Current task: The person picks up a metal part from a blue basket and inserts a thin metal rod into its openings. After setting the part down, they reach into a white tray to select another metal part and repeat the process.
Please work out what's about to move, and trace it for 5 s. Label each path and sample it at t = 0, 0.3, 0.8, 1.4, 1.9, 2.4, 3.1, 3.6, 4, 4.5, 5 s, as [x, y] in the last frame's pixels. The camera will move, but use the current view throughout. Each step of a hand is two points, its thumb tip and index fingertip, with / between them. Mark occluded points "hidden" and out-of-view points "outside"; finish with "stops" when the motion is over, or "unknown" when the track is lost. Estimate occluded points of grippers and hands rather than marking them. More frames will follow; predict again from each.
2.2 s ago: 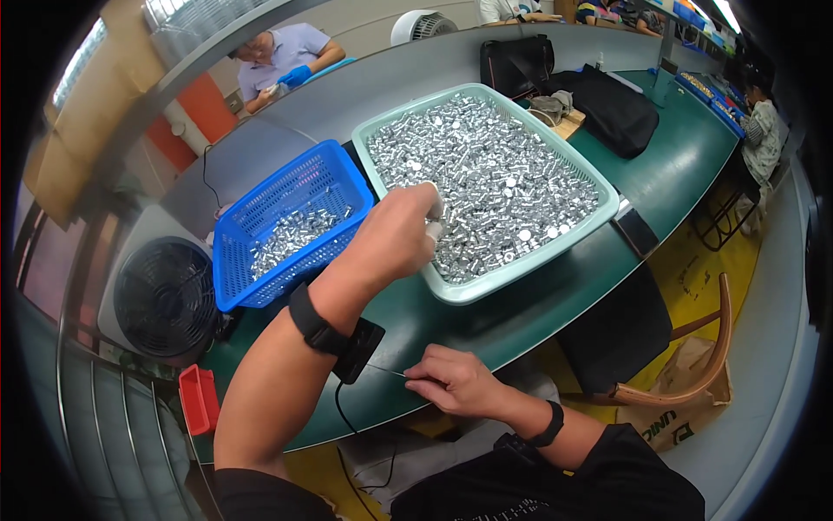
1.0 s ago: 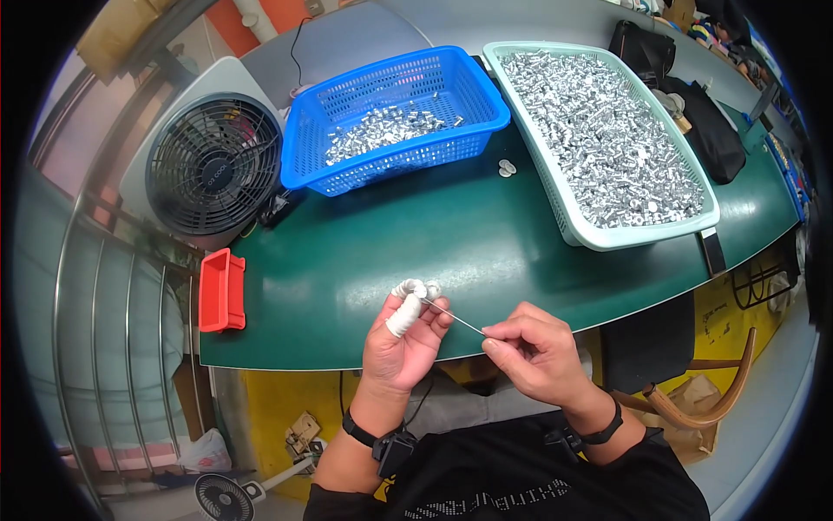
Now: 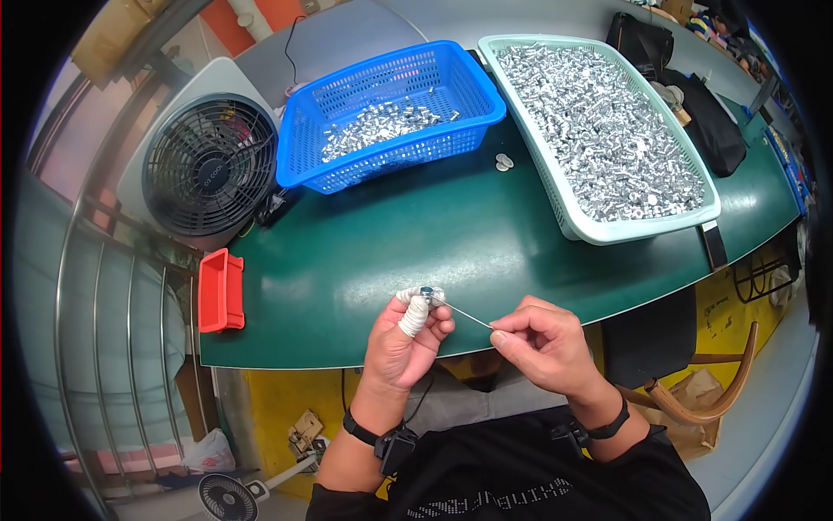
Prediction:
thin metal rod: [466, 315] [468, 316] [473, 317] [474, 315] [477, 303] [463, 305] [458, 306] [469, 312] [471, 315] [463, 307] [460, 310]
small silver metal part: [427, 293] [428, 294] [435, 297] [458, 304] [462, 288] [419, 281] [421, 289] [436, 296] [453, 305] [421, 287] [418, 289]
left hand: [418, 305]/[423, 295] [421, 305]/[425, 296] [429, 309]/[428, 297] [445, 306]/[451, 297] [446, 292]/[452, 278] [402, 284]/[412, 266] [400, 283]/[435, 284] [418, 292]/[445, 296] [445, 301]/[455, 300] [403, 286]/[426, 277] [401, 290]/[423, 275]
right hand: [498, 340]/[494, 333] [501, 340]/[496, 334] [504, 341]/[502, 335] [491, 330]/[490, 321] [498, 319]/[494, 312] [497, 334]/[492, 327] [492, 335]/[487, 327] [491, 334]/[487, 327] [492, 329]/[491, 324] [495, 329]/[494, 322] [494, 336]/[491, 329]

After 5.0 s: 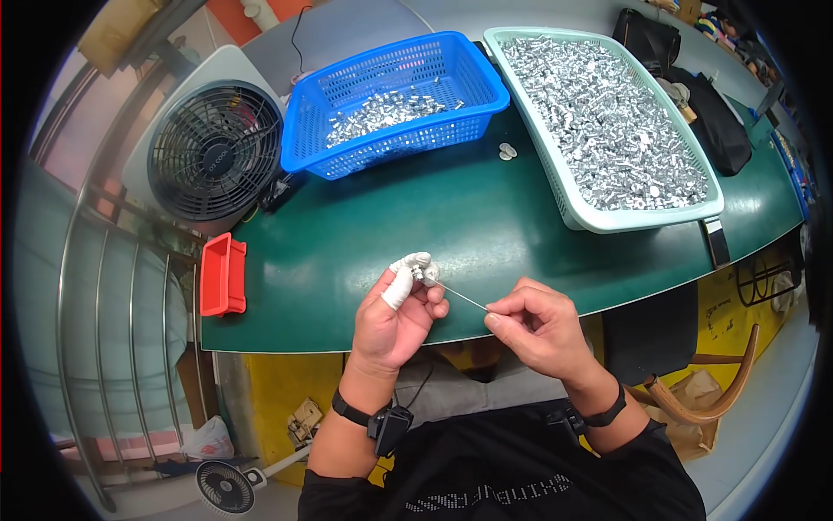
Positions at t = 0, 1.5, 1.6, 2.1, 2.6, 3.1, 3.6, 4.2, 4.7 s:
left hand: [402, 274]/[424, 260] [416, 282]/[425, 266] [416, 282]/[425, 266] [422, 287]/[429, 269] [426, 290]/[431, 271] [423, 286]/[413, 282] [405, 287]/[398, 277] [397, 292]/[406, 270] [402, 295]/[417, 278]
right hand: [493, 323]/[491, 315] [491, 329]/[490, 324] [491, 330]/[489, 324] [485, 328]/[484, 324] [484, 324]/[484, 323] [477, 326]/[480, 328] [482, 333]/[485, 330] [498, 331]/[496, 324] [489, 336]/[488, 330]

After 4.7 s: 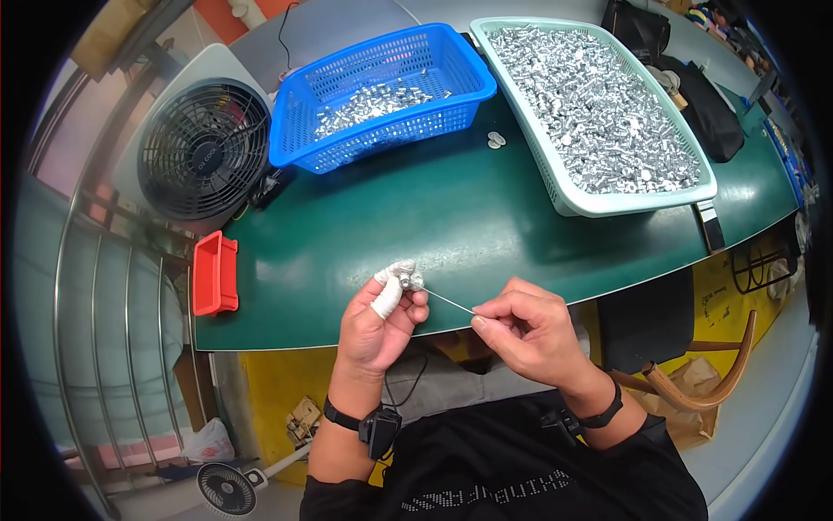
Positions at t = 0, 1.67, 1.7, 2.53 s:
thin metal rod: [449, 301] [482, 267] stops
small silver metal part: [406, 280] [388, 270] [387, 269] [406, 242]
left hand: [392, 286]/[406, 268] [379, 267]/[379, 259] [380, 266]/[380, 259] [396, 247]/[400, 229]
right hand: [481, 324]/[480, 318] [506, 284]/[505, 278] stops

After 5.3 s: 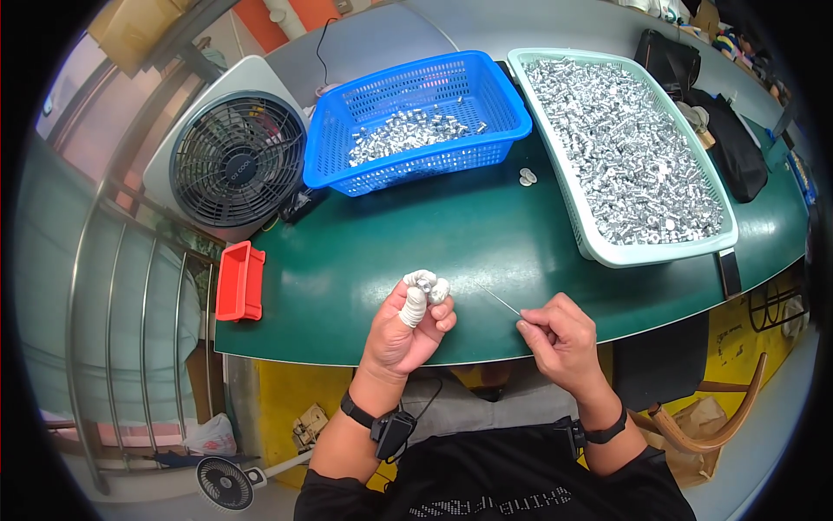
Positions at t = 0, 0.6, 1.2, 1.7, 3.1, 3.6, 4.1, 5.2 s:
thin metal rod: [504, 302] [501, 300] [490, 292] [489, 297] [479, 305] [473, 310] stops
small silver metal part: [427, 289] [396, 248] [372, 107] hidden hidden hidden hidden hidden
small silver metal part: hidden hidden hidden hidden [427, 287] [436, 292] [439, 294] [441, 299]
left hand: [411, 297]/[427, 280] [398, 260]/[393, 246] [394, 117]/[385, 102] [634, 186]/[652, 186] [423, 298]/[426, 275] [431, 302]/[434, 281] [435, 305]/[436, 285] [435, 308]/[438, 291]
right hand: [527, 327]/[528, 320] [526, 323]/[528, 316] [515, 322]/[517, 311] [509, 326]/[510, 314] [511, 330]/[507, 320] [506, 333]/[503, 326] stops

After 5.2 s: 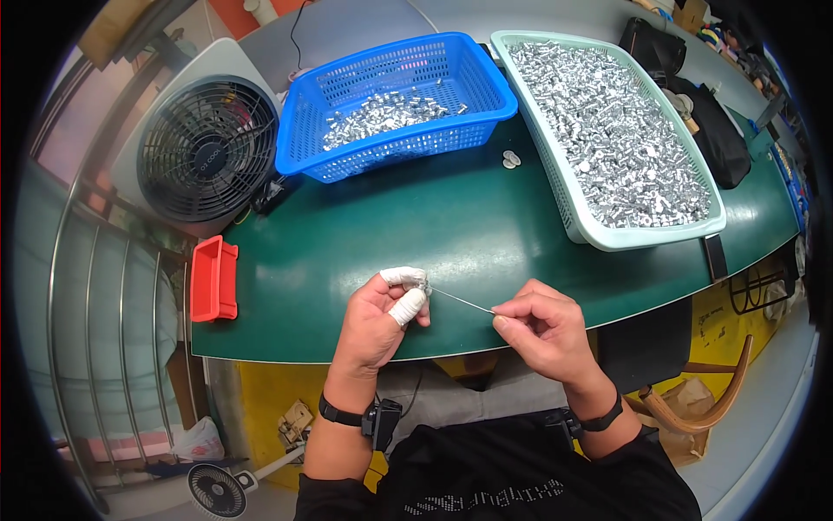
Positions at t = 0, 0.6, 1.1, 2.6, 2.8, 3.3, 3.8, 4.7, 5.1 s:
thin metal rod: [465, 301] [463, 309] [464, 314] [463, 303] [482, 297] [463, 304] [456, 307] [459, 310] [463, 309]
small silver metal part: [424, 288] [427, 299] [430, 305] hidden hidden [412, 289] [411, 285] [439, 300] [446, 301]
left hand: [419, 298]/[422, 280] [424, 311]/[423, 289] [429, 315]/[429, 295] [437, 297]/[440, 295] [403, 282]/[408, 278] [398, 287]/[413, 277] [400, 289]/[418, 280] [429, 300]/[437, 296] [432, 297]/[439, 298]
right hand: [502, 324]/[498, 317] [502, 329]/[499, 322] [495, 328]/[492, 324] [490, 317]/[489, 312] [511, 312]/[513, 307] [495, 331]/[493, 323] [485, 330]/[483, 323] [486, 317]/[486, 317] [486, 319]/[485, 315]

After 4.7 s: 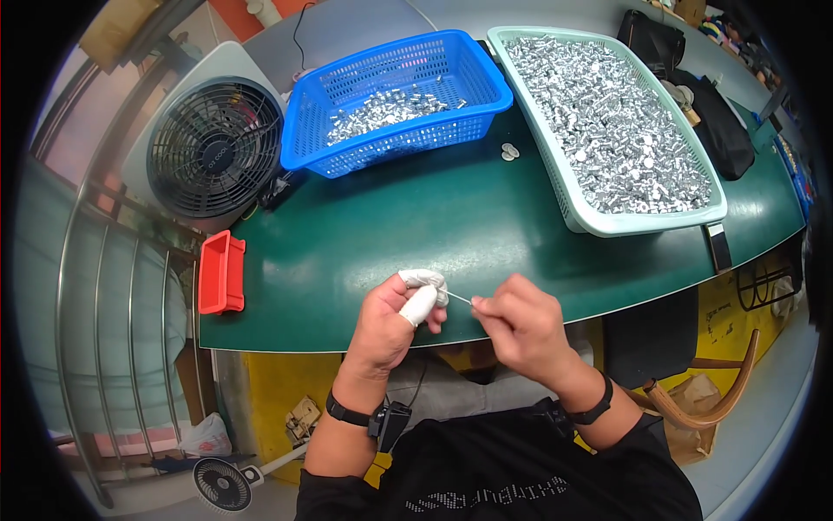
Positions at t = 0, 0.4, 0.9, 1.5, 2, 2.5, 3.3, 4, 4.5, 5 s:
thin metal rod: [458, 297] [462, 296] [473, 285] [451, 303] [458, 305] [459, 308] [458, 295] [473, 284] [474, 288] [452, 305]
small silver metal part: [439, 288] [446, 288] [428, 284] [405, 279] [419, 286] [423, 287] [422, 282] [404, 280] [390, 279] [409, 285]
left hand: [428, 288]/[437, 284] [431, 285]/[439, 286] [391, 273]/[405, 264] [390, 283]/[406, 263] [405, 290]/[417, 271] [420, 295]/[425, 278] [418, 289]/[417, 278] [397, 284]/[395, 269] [385, 288]/[390, 263] [398, 294]/[409, 275]
right hand: [484, 304]/[485, 303] [485, 306]/[483, 302] [504, 308]/[503, 302] [482, 326]/[481, 320] [491, 329]/[490, 325] [489, 331]/[488, 327] [493, 310]/[490, 305] [503, 308]/[501, 300] [502, 311]/[500, 303] [484, 328]/[484, 324]

